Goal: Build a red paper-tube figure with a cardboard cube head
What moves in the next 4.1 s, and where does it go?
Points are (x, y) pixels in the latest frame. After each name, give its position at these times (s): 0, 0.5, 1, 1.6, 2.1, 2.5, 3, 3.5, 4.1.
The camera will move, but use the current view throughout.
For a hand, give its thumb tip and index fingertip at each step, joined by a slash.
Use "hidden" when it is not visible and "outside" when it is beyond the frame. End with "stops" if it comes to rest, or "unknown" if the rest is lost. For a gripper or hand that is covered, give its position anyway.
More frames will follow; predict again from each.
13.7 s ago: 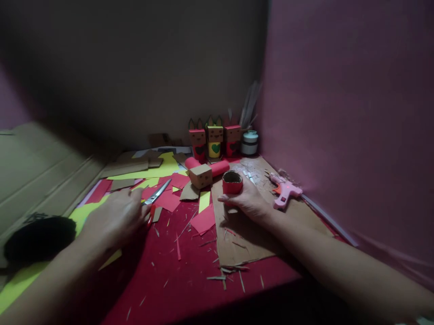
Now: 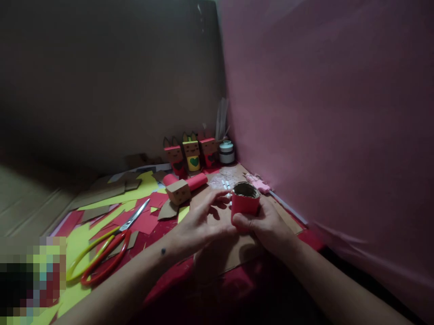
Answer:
short red paper-covered cardboard tube: (245, 202) (190, 212) (124, 195) (131, 196) (144, 200) (165, 201) (158, 203) (181, 202) (192, 197)
red tube figure with cardboard cube head: (183, 189) (183, 189) (174, 191) (181, 184) (204, 181) (208, 181) (206, 179) (210, 177) (206, 179)
left hand: (235, 224)/(232, 192) (200, 231)/(201, 205) (146, 198)/(142, 196) (149, 200)/(148, 196) (159, 209)/(160, 202) (176, 216)/(176, 210) (171, 216)/(170, 206) (191, 215)/(189, 209) (199, 208)/(197, 202)
right hand: (230, 221)/(231, 195) (187, 229)/(187, 191) (173, 202)/(171, 178) (181, 181)/(182, 172) (205, 166)/(207, 166) (207, 163)/(203, 163) (208, 186)/(204, 160) (215, 180)/(212, 156) (211, 186)/(208, 160)

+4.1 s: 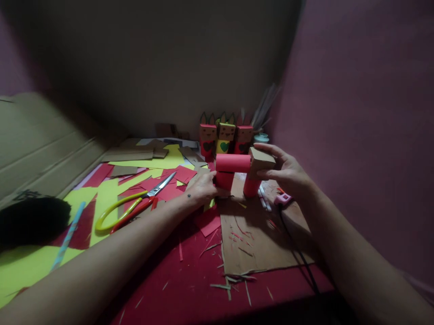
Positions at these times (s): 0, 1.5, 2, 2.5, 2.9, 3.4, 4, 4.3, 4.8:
red tube figure with cardboard cube head: (247, 166) (240, 174) (239, 174) (244, 166) (243, 164) (243, 164) (243, 163) (239, 162) (236, 173)
left hand: (231, 194)/(228, 188) (230, 191)/(232, 179) (231, 193)/(231, 180) unknown
right hand: (256, 175)/(255, 146) (235, 171)/(219, 159) (234, 172)/(218, 161) (252, 170)/(240, 138) (250, 170)/(242, 147) (249, 170)/(242, 147) (249, 169)/(242, 151) (235, 167)/(235, 154) (229, 169)/(225, 159)

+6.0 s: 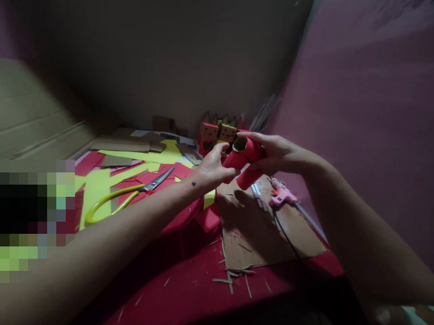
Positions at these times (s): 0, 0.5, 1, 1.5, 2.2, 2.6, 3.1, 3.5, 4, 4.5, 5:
short red paper-covered cardboard tube: (233, 162) (248, 149) (239, 155) (239, 161) (263, 146) (261, 168) (255, 174) (245, 177) (244, 177) (253, 177) (261, 184)
red tube figure with cardboard cube head: (251, 158) (274, 145) (263, 161) (259, 169) (262, 187) (266, 213) (262, 207) (255, 206) (254, 206) (255, 210) (261, 219)
left hand: (238, 172)/(233, 148) (238, 153)/(259, 127) (239, 153)/(250, 138) (236, 164)/(244, 145) (254, 160)/(254, 118) (265, 185)/(279, 140) (259, 180)/(270, 147) (250, 176)/(260, 154) (249, 174)/(262, 154) (241, 164)/(268, 137) (243, 155)/(251, 151)
right hand: (252, 169)/(235, 138) (273, 158)/(265, 117) (272, 156)/(255, 137) (271, 163)/(257, 144) (280, 155)/(252, 159) (265, 169)/(256, 164) (274, 170)/(257, 169) (267, 172)/(246, 161) (266, 172)/(244, 160) (269, 171)/(250, 163) (269, 174)/(252, 167)

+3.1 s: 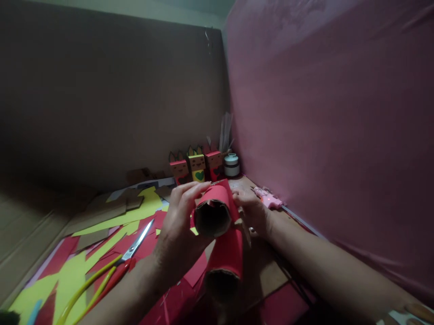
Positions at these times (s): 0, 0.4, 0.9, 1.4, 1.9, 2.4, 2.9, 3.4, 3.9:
short red paper-covered cardboard tube: (214, 211) (207, 216) (207, 217) (218, 210) (230, 212) (218, 205) (203, 211) (197, 225) (201, 249)
red tube figure with cardboard cube head: (228, 246) (224, 245) (222, 245) (227, 248) (236, 255) (226, 243) (222, 224) (223, 208) (229, 226)
left hand: (220, 215)/(211, 186) (213, 212)/(210, 191) (211, 211)/(211, 191) (199, 206)/(206, 177) (192, 200)/(198, 194) (191, 210)/(200, 183) (184, 210)/(195, 195) (184, 223)/(198, 202) (189, 275)/(216, 195)
right hand: (233, 198)/(222, 199) (229, 201)/(211, 194) (228, 201)/(209, 193) (231, 198)/(215, 194) (233, 200)/(219, 197) (232, 194)/(217, 190) (232, 198)/(215, 177) (228, 210)/(213, 172) (230, 223)/(207, 184)

